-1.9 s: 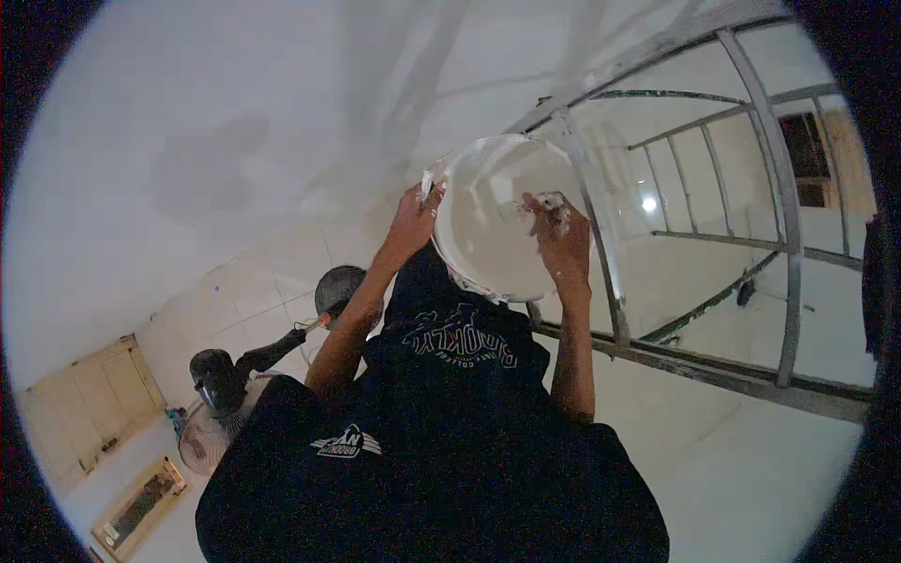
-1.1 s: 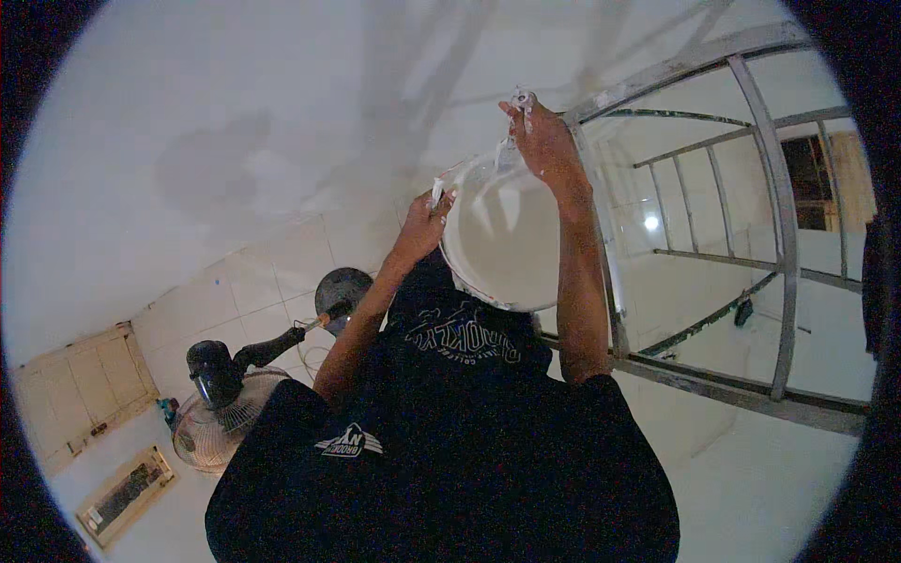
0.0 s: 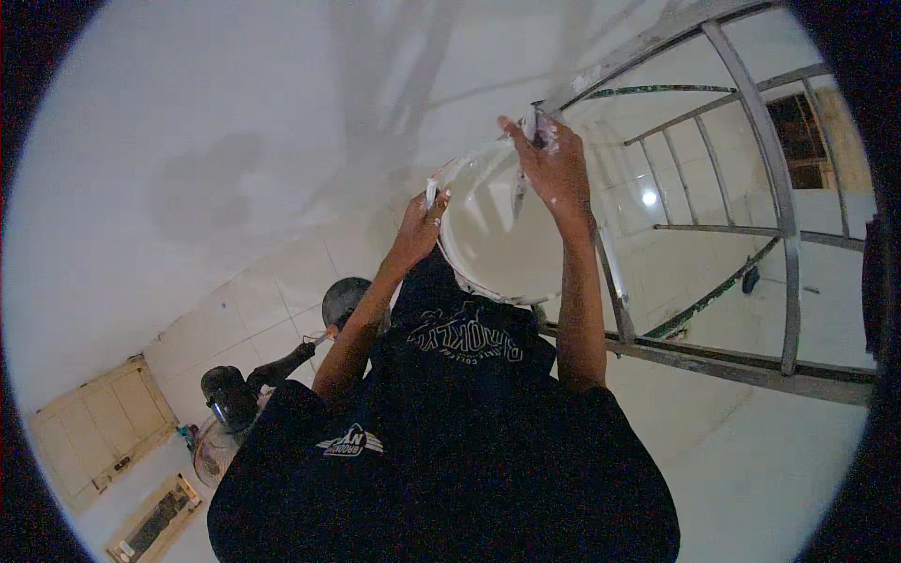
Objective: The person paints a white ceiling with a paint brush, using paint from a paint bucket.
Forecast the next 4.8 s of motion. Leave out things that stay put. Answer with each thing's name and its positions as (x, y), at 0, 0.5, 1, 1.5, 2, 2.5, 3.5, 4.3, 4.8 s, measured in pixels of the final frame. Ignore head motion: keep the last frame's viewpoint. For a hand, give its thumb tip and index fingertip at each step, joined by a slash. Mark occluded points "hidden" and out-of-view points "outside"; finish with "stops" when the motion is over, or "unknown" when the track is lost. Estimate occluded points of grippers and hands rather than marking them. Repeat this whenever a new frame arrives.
white paint bucket: (507, 225) (507, 227) (509, 222) (496, 233) (488, 221) stops
paint brush with orange handle: (529, 152) (495, 128) (513, 86) (489, 129) (483, 103) (476, 55) outside outside outside
left hand: (448, 195)/(447, 197) (447, 201)/(446, 203) (453, 200)/(452, 196) (452, 204)/(451, 193) (451, 203)/(446, 213) (452, 211)/(448, 215) (445, 216)/(446, 213) (457, 200)/(458, 201) (448, 216)/(448, 208)
right hand: (509, 125)/(531, 132) (465, 111)/(497, 126) (542, 88)/(535, 97) (515, 143)/(501, 140) (519, 125)/(505, 116) (495, 68)/(484, 68) outside outside outside

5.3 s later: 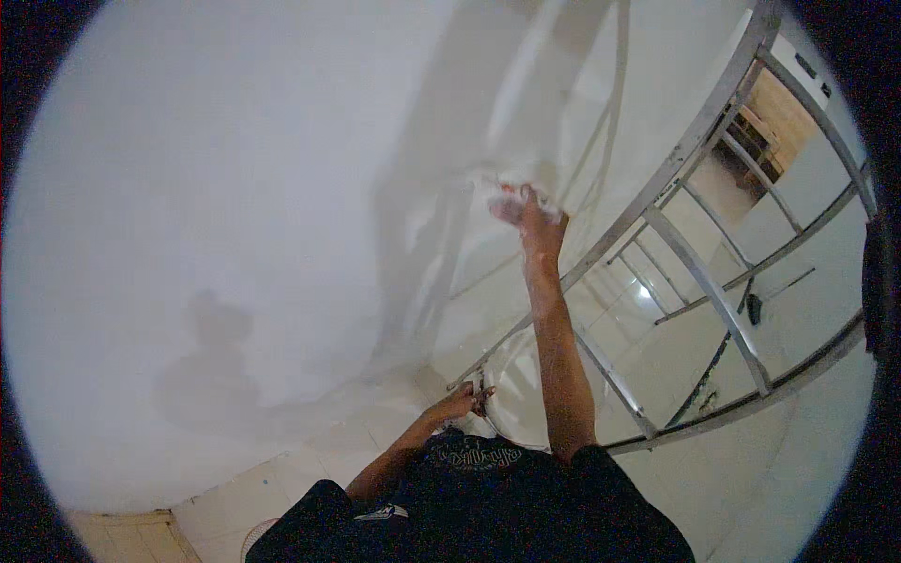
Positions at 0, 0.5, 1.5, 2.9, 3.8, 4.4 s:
paint brush with orange handle: (505, 187) (505, 219) (505, 106) (563, 358) (545, 358) (502, 313)
left hand: (490, 402)/(481, 397) (489, 394)/(486, 395) (489, 394)/(483, 396) (475, 385)/(475, 385) (477, 383)/(479, 386) (484, 398)/(474, 383)
right hand: (527, 188)/(518, 190) (521, 209)/(509, 212) (540, 125)/(526, 127) (577, 355)/(568, 358) (553, 361)/(543, 349) (496, 310)/(488, 294)

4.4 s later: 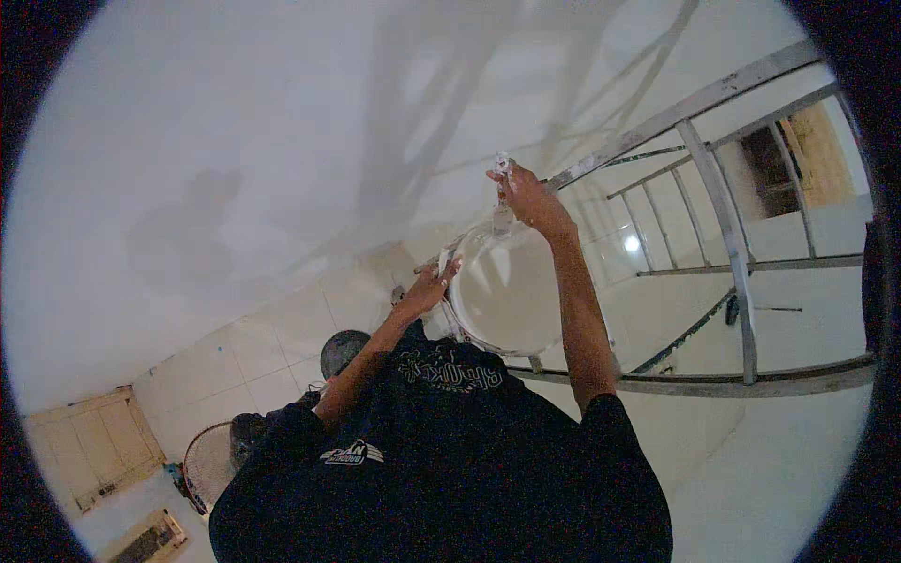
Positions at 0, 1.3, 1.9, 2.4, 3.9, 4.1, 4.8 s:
white paint bucket: (512, 289) (513, 294) (507, 300) (495, 287) (491, 288) (506, 300) (493, 287)
paint brush with orange handle: (503, 194) (518, 183) (524, 127) (502, 61) outside outside outside
left hand: (458, 281)/(451, 264) (464, 269)/(462, 281) (460, 285)/(447, 279) (465, 277)/(463, 274) (455, 265)/(456, 270) (482, 277)/(474, 287) (450, 275)/(455, 268)
right hand: (498, 188)/(493, 171) (499, 166)/(522, 183) (563, 154)/(539, 138) (521, 69)/(505, 62) outside outside outside

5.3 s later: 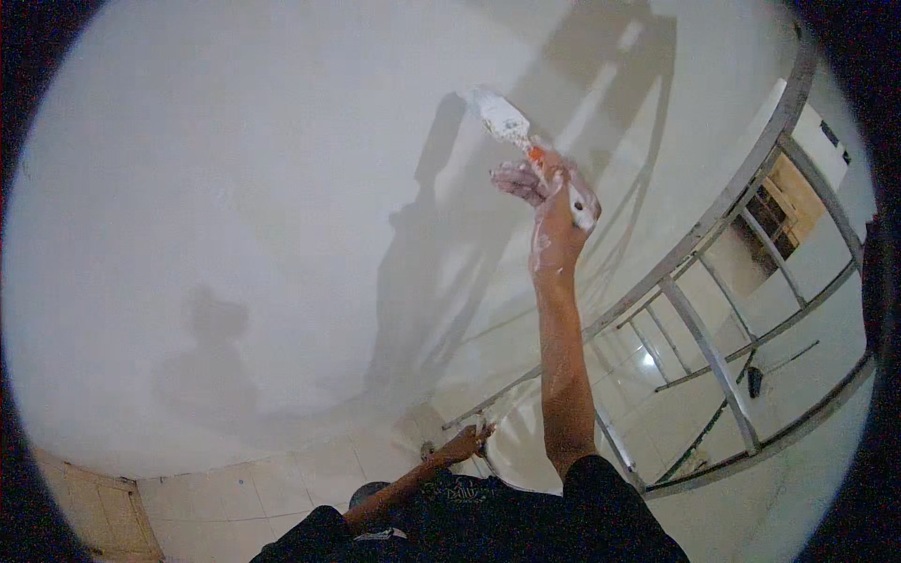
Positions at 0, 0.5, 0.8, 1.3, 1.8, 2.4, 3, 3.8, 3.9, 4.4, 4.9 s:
paint brush with orange handle: (532, 151) (502, 203) (483, 257) (501, 153) (527, 181) (569, 422) (538, 417) (533, 395) (532, 390) (510, 373) (514, 371)
left hand: (494, 427)/(484, 432) (496, 430)/(489, 432) (491, 434)/(488, 428) (475, 438)/(479, 421) (482, 435)/(490, 421) (474, 444)/(471, 426) (482, 427)/(479, 429) (473, 447)/(475, 423) (475, 448)/(475, 421) (477, 439)/(470, 426) (478, 436)/(476, 427)
right hand: (557, 160)/(535, 155) (522, 206)/(510, 205) (502, 258)/(493, 256) (528, 166)/(505, 163) (547, 185)/(530, 184) (577, 420)/(579, 420) (539, 418)/(546, 419) (540, 391)/(537, 390) (537, 382)/(531, 379) (504, 363)/(504, 361) (507, 360)/(511, 358)

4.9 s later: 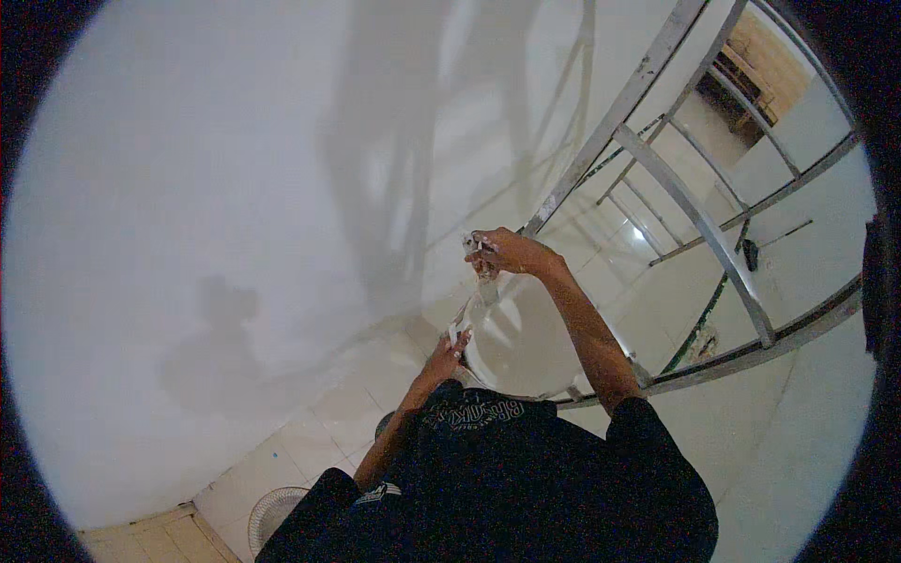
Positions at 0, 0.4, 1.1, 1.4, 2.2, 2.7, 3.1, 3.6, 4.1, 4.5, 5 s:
white paint bucket: (525, 334) (526, 334) (525, 338) (522, 341) (526, 341) (537, 335) (547, 324) stops
paint brush with orange handle: (483, 269) (484, 259) (507, 302) (473, 304) (464, 229) (381, 159) (324, 159) (279, 232) (252, 266) (178, 194) (150, 169)
left hand: (468, 345)/(466, 335) (469, 345)/(468, 329) (473, 358)/(467, 332) (469, 352)/(464, 340) (482, 338)/(478, 340) (488, 335)/(484, 334) (490, 339)/(493, 325) (505, 350)/(494, 327) (494, 329)/(496, 339) (500, 342)/(498, 319) (497, 346)/(495, 317)
right hand: (472, 258)/(478, 256) (471, 246)/(476, 238) (498, 300)/(509, 290) (467, 287)/(477, 267) (498, 216)/(490, 212) (410, 174)/(398, 151) (372, 165)/(305, 140) (323, 237)/(271, 222) (274, 262)/(239, 270) (213, 193)/(173, 181) (195, 185)/(146, 181)

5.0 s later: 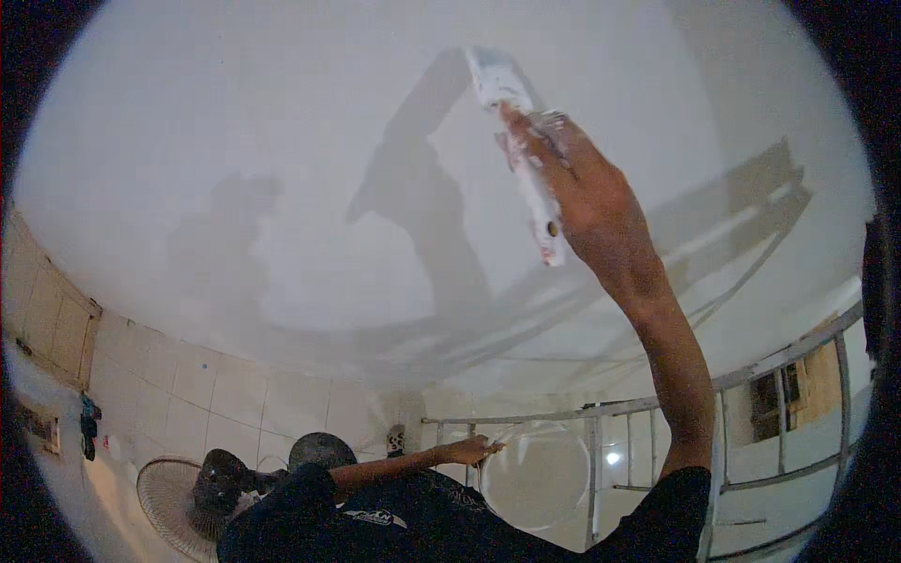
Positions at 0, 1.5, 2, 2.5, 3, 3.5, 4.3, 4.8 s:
paint brush with orange handle: (515, 134) (497, 214) (459, 238) (439, 267) (457, 253) (487, 183) (447, 256) (460, 248)
left hand: (487, 462)/(502, 440) (492, 468)/(499, 445) (495, 456)/(500, 444) (486, 459)/(505, 442) (498, 450)/(499, 447) (492, 453)/(499, 443) (491, 448)/(480, 452) (483, 453)/(498, 439)
right hand: (526, 187)/(507, 136) (509, 252)/(498, 209) (478, 256)/(459, 220) (457, 290)/(439, 269) (473, 274)/(454, 255) (502, 219)/(485, 181) (466, 277)/(448, 249) (475, 276)/(460, 253)

